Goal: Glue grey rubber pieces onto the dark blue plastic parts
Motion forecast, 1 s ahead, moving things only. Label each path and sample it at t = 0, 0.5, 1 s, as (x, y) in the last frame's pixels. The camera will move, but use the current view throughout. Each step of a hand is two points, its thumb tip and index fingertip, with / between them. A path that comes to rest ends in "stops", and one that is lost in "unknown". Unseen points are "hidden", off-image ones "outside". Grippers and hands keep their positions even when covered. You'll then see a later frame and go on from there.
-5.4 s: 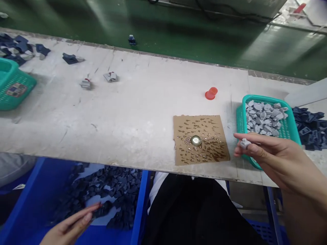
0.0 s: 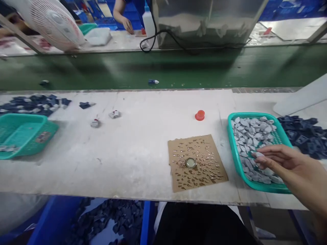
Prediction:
grey rubber piece: (259, 156) (235, 160) (210, 165)

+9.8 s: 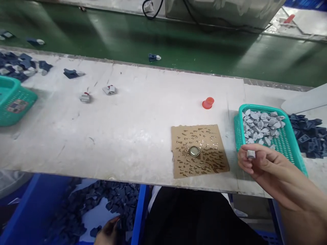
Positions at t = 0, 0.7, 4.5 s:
grey rubber piece: (251, 154) (218, 156) (141, 58)
dark blue plastic part: hidden (143, 193) (135, 58)
left hand: (118, 217)/(120, 220) (153, 201)/(145, 188) (109, 201)/(112, 194)
right hand: (254, 154)/(241, 151) (209, 163)/(210, 152) (254, 151)/(247, 149)

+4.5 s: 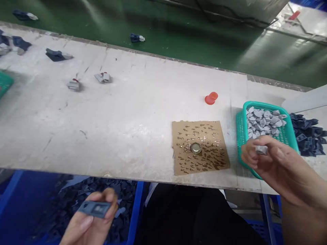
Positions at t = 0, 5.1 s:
grey rubber piece: (261, 149) (141, 34)
dark blue plastic part: (95, 208) (133, 31)
left hand: (104, 203)/(108, 194) (119, 220)/(117, 207)
right hand: (264, 150)/(253, 148) (247, 165)/(251, 158)

